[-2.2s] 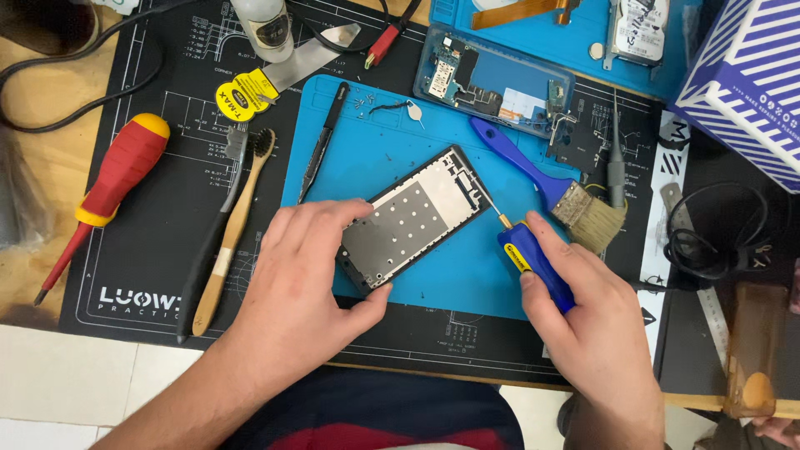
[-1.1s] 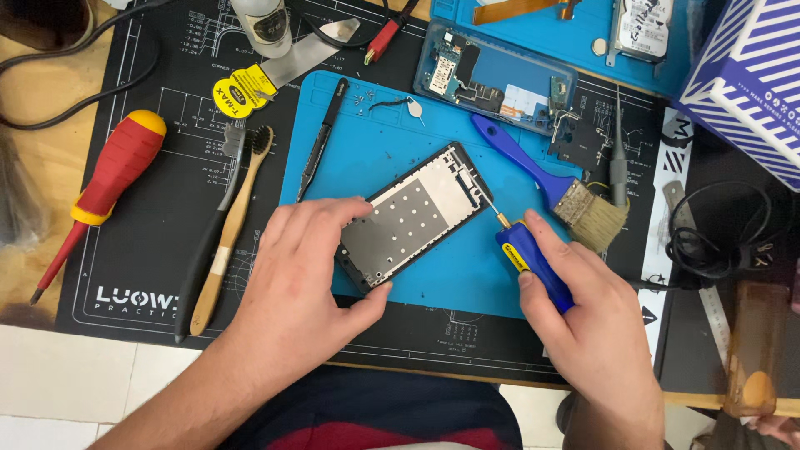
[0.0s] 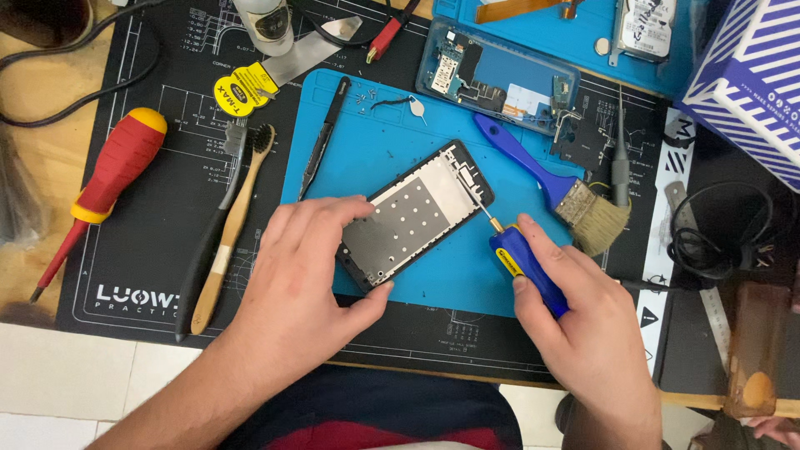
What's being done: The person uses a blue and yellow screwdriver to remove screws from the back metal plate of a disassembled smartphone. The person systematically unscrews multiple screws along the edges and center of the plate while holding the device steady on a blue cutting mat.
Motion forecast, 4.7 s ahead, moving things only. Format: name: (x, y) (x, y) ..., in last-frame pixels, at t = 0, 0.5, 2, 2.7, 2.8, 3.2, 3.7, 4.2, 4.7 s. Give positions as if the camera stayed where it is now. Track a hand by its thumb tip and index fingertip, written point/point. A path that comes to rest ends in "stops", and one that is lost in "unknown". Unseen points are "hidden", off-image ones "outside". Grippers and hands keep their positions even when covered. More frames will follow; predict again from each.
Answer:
blue and yellow screwdriver: (519, 259) (519, 259) (511, 270) (484, 295) (476, 303) (467, 317) (468, 318) (455, 313) (451, 305)
left hand: (384, 283)/(371, 210) (386, 283)/(370, 210) (385, 282)/(370, 211) (388, 282)/(363, 204) (389, 283)/(358, 198) (388, 286)/(357, 191) (383, 289)/(356, 180) (382, 288)/(347, 169) (383, 288)/(348, 168)
right hand: (521, 283)/(520, 218) (523, 282)/(521, 219) (511, 293)/(509, 224) (489, 317)/(478, 249) (482, 328)/(465, 259) (476, 343)/(452, 275) (477, 339)/(450, 279) (464, 335)/(438, 273) (460, 328)/(437, 264)

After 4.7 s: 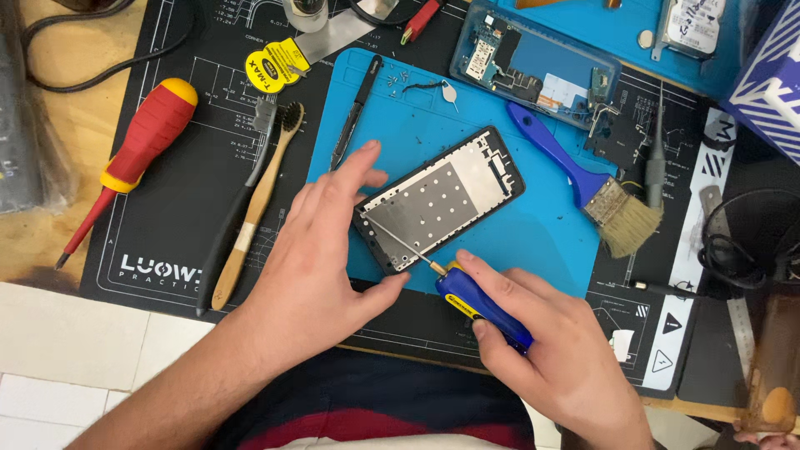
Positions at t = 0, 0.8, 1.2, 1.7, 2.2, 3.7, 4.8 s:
blue and yellow screwdriver: (471, 297) (466, 305) (470, 299) (470, 301) (472, 303) (484, 299) (494, 297)
right hand: (480, 322)/(459, 255) (474, 327)/(451, 261) (476, 324)/(456, 257) (480, 326)/(455, 257) (482, 327)/(456, 258) (493, 323)/(470, 256) (501, 323)/(487, 253)

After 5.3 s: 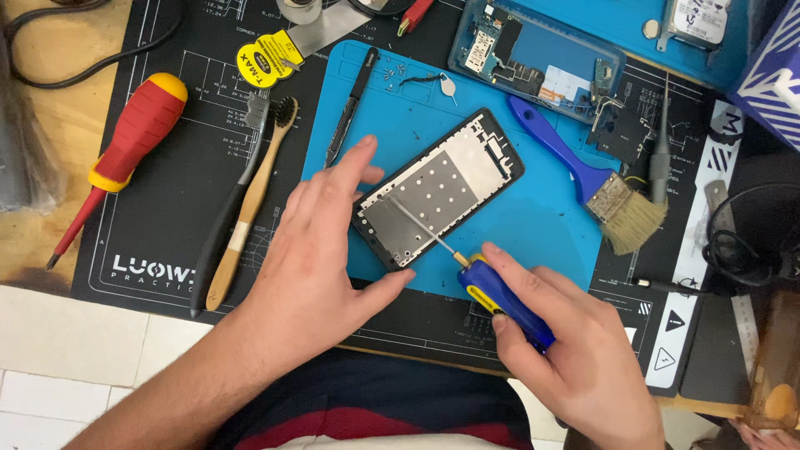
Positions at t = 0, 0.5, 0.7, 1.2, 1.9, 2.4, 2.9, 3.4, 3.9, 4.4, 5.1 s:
blue and yellow screwdriver: (492, 292) (493, 285) (494, 284) (494, 284) (493, 283) (490, 286) (486, 288) (489, 287) (494, 284) (530, 318) (540, 331)
left hand: (409, 275)/(370, 144) (408, 273)/(370, 143) (406, 274)/(370, 146) (406, 274)/(372, 146) (408, 273)/(369, 143) (408, 273)/(372, 144) (407, 273)/(371, 143) (407, 272)/(370, 144) (408, 273)/(372, 144) (409, 272)/(373, 150) (406, 269)/(383, 166)
right hand: (499, 319)/(487, 247) (499, 310)/(488, 240) (499, 309)/(488, 239) (497, 310)/(487, 239) (498, 310)/(488, 238) (495, 312)/(483, 241) (493, 314)/(480, 241) (495, 313)/(483, 242) (498, 310)/(487, 237) (539, 344)/(523, 278) (548, 357)/(529, 291)

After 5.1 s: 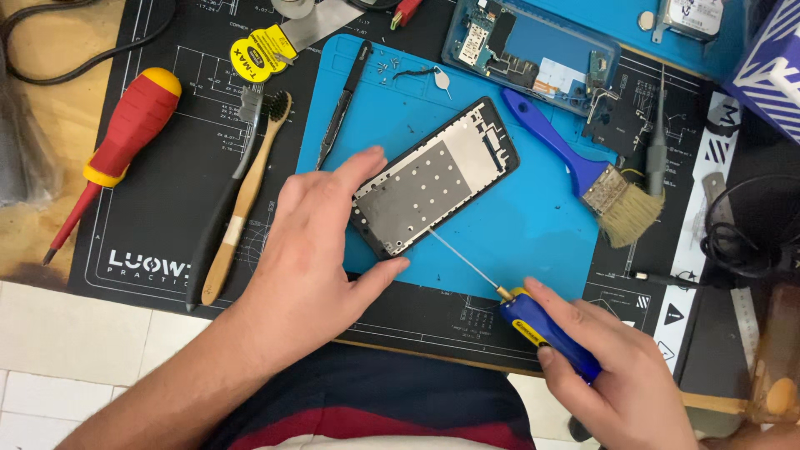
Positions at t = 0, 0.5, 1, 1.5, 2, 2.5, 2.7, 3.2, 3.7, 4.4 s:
blue and yellow screwdriver: (538, 325) (550, 315) (586, 291) (587, 292) (582, 298) (581, 298) (576, 301) (554, 316) (555, 316) (549, 317)
smartphone frame with metal plate: (432, 179) (433, 178) (444, 182) (453, 186) (451, 185) stops
left hand: (402, 263)/(377, 158) (401, 262)/(382, 167) (394, 252)/(407, 198) (388, 249)/(415, 212) (387, 250)/(410, 206) (391, 248)/(400, 191) (391, 248)/(404, 193) stops
right hand: (546, 350)/(527, 285) (557, 344)/(546, 277) (590, 319)/(588, 253) (590, 320)/(586, 252) (585, 326)/(580, 257) (584, 329)/(579, 261) (580, 328)/(573, 261) (560, 343)/(550, 274) (560, 343)/(552, 278) (555, 346)/(544, 274)

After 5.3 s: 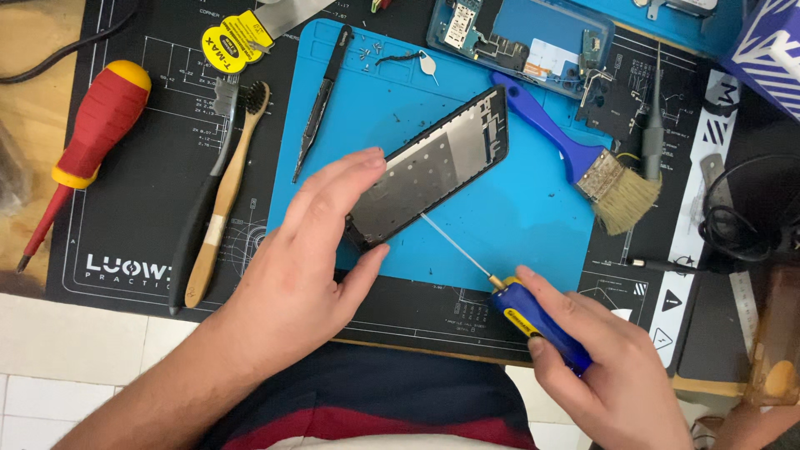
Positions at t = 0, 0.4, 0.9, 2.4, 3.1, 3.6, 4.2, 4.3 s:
blue and yellow screwdriver: (529, 315) (524, 321) (519, 321) (543, 308) (524, 318) (523, 323) (573, 277) (576, 274)
left hand: (378, 247)/(381, 166) (379, 246)/(386, 167) (377, 251)/(374, 144) stops
right hand: (537, 342)/(521, 274) (534, 346)/(515, 277) (525, 347)/(517, 276) (546, 337)/(543, 265) (532, 345)/(523, 271) (528, 350)/(515, 277) (572, 302)/(580, 235) (576, 301)/(581, 235)

